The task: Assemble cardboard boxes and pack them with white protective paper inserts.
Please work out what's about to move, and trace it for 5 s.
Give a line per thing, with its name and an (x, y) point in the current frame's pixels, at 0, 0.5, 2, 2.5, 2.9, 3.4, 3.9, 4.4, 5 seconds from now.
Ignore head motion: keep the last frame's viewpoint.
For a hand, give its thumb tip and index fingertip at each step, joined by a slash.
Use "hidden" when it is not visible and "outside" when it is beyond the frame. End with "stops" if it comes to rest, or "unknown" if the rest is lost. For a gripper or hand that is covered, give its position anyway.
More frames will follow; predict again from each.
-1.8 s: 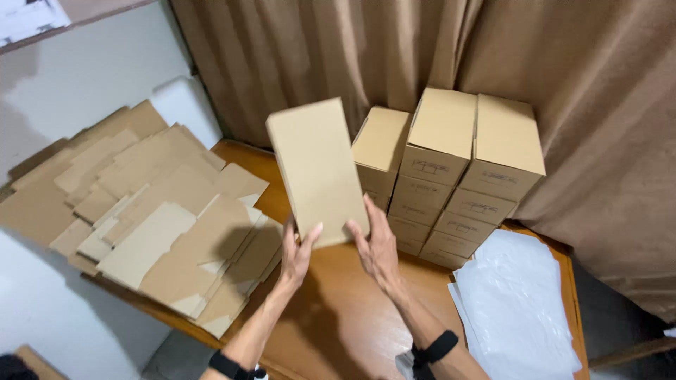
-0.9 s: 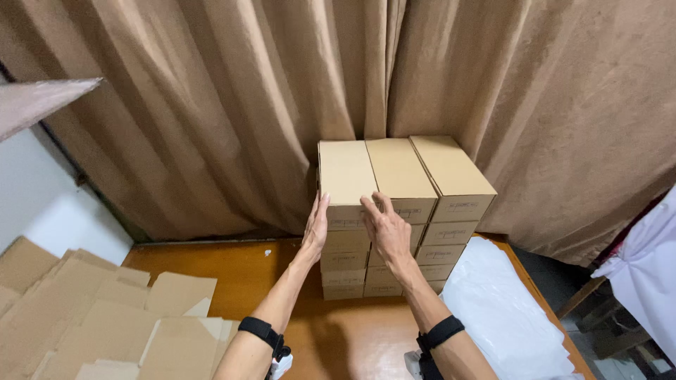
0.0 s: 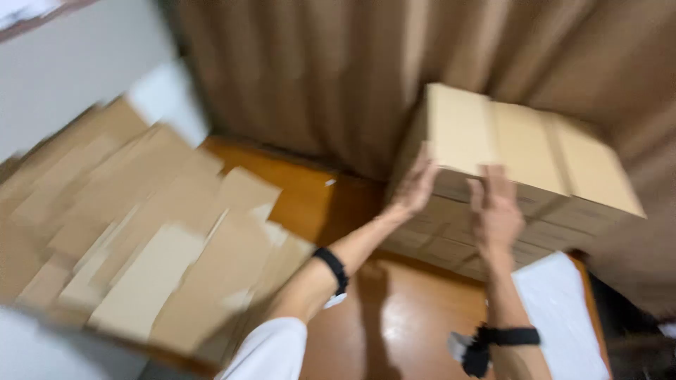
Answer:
brown cardboard box: (185, 285) (201, 277) (444, 307) (542, 344) (563, 354) (516, 335) (540, 336) (535, 331) (534, 326)
left hand: (436, 162)/(434, 146) (275, 270)/(253, 247) (348, 256)/(353, 258) (398, 275)/(384, 274) (445, 317)/(424, 290) (386, 288)/(376, 292) (431, 329)/(423, 299) (421, 311)/(422, 285) (430, 315)/(415, 278)
right hand: (472, 182)/(486, 164) (405, 231)/(405, 211) (430, 344)/(423, 313) (491, 357)/(496, 351) (494, 361)/(491, 350) (492, 338)/(486, 318) (483, 332)/(484, 298) (531, 335)/(519, 322) (493, 327)/(502, 321)

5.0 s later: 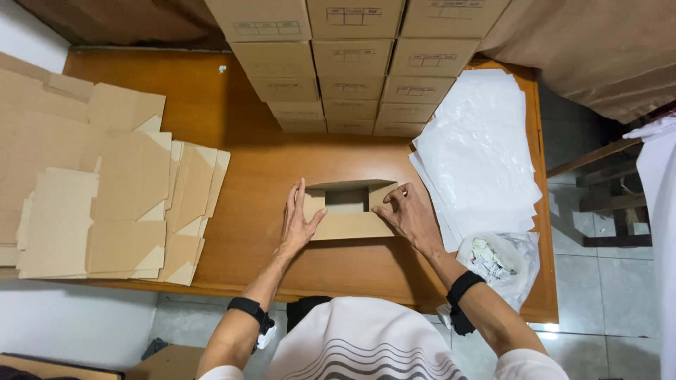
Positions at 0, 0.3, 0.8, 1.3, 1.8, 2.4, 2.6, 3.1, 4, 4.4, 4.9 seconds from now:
brown cardboard box: (349, 210) (347, 212) (347, 212) (347, 212) (350, 214) (345, 209) (340, 205) (339, 194) (340, 196) (333, 189) (342, 199)
left hand: (326, 212)/(302, 180) (325, 213)/(300, 180) (312, 211)/(302, 184) (319, 211)/(295, 178) (322, 210)/(308, 189) (290, 193)/(291, 198) (270, 193)/(285, 196) (288, 208)/(285, 202) (297, 207)/(286, 193) (294, 208)/(284, 196) (296, 211)/(288, 201)
right hand: (375, 210)/(390, 201) (374, 211)/(387, 201) (386, 202)/(390, 188) (377, 208)/(393, 178) (377, 200)/(388, 184) (400, 185)/(396, 190) (403, 176)/(388, 185) (388, 194)/(400, 202) (391, 205)/(397, 206) (425, 205)/(427, 209) (445, 217)/(458, 195)

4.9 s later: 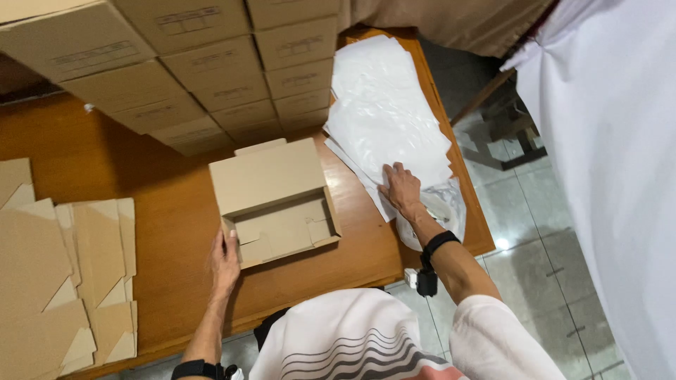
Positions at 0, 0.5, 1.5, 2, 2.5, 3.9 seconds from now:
brown cardboard box: (277, 206) (289, 209) (292, 204) stops
white protective paper sheet: (389, 127) (388, 133) (288, 205) (295, 211) (301, 209) (290, 199)
left hand: (232, 234)/(222, 227) (255, 241)/(231, 215) (265, 208)/(227, 188) (254, 208)/(248, 195) (263, 212)/(261, 197) (261, 210)/(246, 193)
right hand: (379, 190)/(384, 166) (386, 154)/(391, 159) (276, 236)/(283, 230) (316, 201)/(312, 186) (300, 245)/(296, 231) (322, 212)/(321, 209)

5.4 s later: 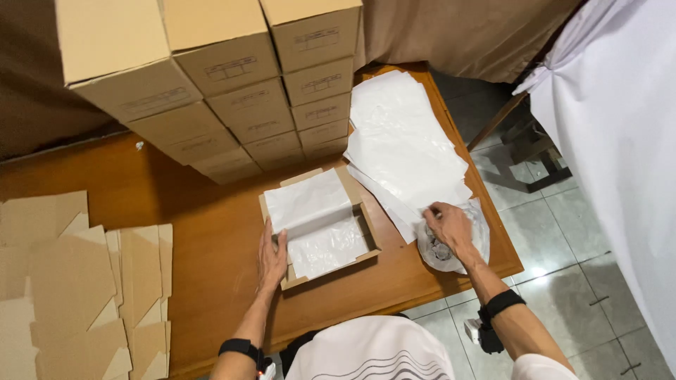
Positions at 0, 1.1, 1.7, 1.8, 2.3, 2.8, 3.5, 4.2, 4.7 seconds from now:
brown cardboard box: (319, 229) (322, 228) (319, 227) (319, 227) (316, 228) (306, 215) (307, 211) (310, 232) (311, 231)
white protective paper sheet: (317, 224) (312, 229) (308, 255) (308, 256) (292, 244) (292, 244) (292, 244) hidden hidden
small white sachet: (431, 214) (329, 258) hidden hidden hidden hidden hidden hidden hidden
left hand: (284, 232)/(266, 218) (287, 240)/(285, 243) (295, 259)/(284, 247) (293, 259)/(283, 241) (271, 263)/(265, 246) (268, 250)/(264, 241) (280, 265)/(262, 242) (299, 283)/(276, 244) (306, 267)/(297, 241)
right hand: (424, 212)/(428, 212) (345, 199)/(348, 188) (332, 254)/(328, 242) (332, 258)/(330, 248) (368, 212)/(366, 202) (353, 215)/(359, 202) (357, 192)/(350, 182) (341, 225)/(339, 209) (339, 256)/(330, 229)

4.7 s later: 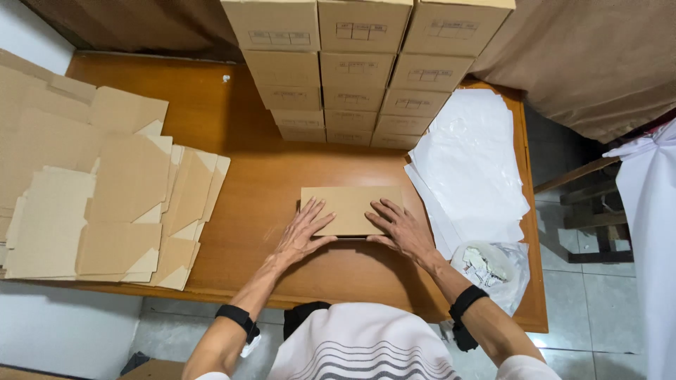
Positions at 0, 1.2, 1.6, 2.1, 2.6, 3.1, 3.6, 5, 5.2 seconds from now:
brown cardboard box: (351, 211) (333, 238) (286, 238) (217, 173) (202, 99) (209, 69) (227, 82) (219, 97) (219, 97)
brown cardboard box: (100, 211) (100, 211) (100, 211) (100, 211) (100, 211) (100, 211) (100, 211) (142, 208) (191, 224)
left hand: (334, 242)/(334, 215) (318, 248)/(323, 230) (282, 241)/(287, 218) (253, 225)/(255, 198) (245, 170)/(241, 146) (246, 141)/(242, 118) (250, 147)/(243, 122) (158, 234)/(144, 227) (163, 239)/(165, 236)
right hand: (368, 243)/(369, 216) (383, 234)/(374, 211) (342, 260)/(335, 235) (282, 213)/(276, 189) (257, 157)/(258, 136) (267, 139)/(265, 115) (286, 148)/(289, 131) (293, 216)/(289, 193) (295, 234)/(293, 210)

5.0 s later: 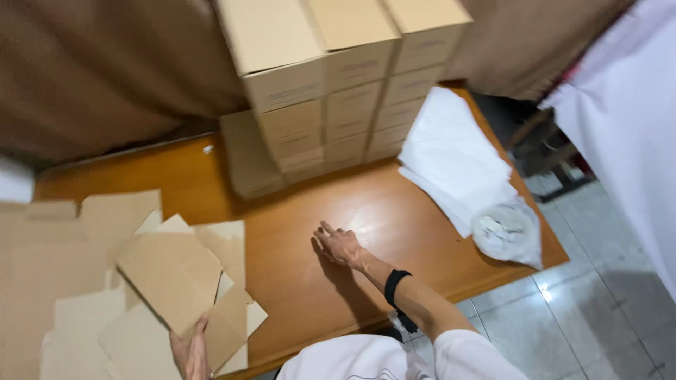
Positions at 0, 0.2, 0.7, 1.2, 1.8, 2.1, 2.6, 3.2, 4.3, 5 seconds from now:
brown cardboard box: (177, 298) (229, 295) (335, 260) (342, 259) (339, 251) (338, 235) (336, 235) (343, 242) stops
left hand: (206, 317)/(186, 317) (215, 320)/(211, 317) (301, 259)/(309, 252) (278, 250)/(284, 254) (288, 241)/(279, 227) (288, 227)/(282, 212) (311, 245)/(277, 219) (309, 247)/(290, 220) (312, 241)/(291, 219) (318, 241)/(286, 217)
right hand: (329, 248)/(316, 230) (338, 264)/(327, 243) (395, 269)/(386, 253) (394, 278)/(393, 274) (369, 268)/(361, 237) (358, 251)/(359, 209) (354, 240)/(358, 203) (355, 253)/(353, 218) (373, 247)/(370, 237) (365, 237)/(385, 203)

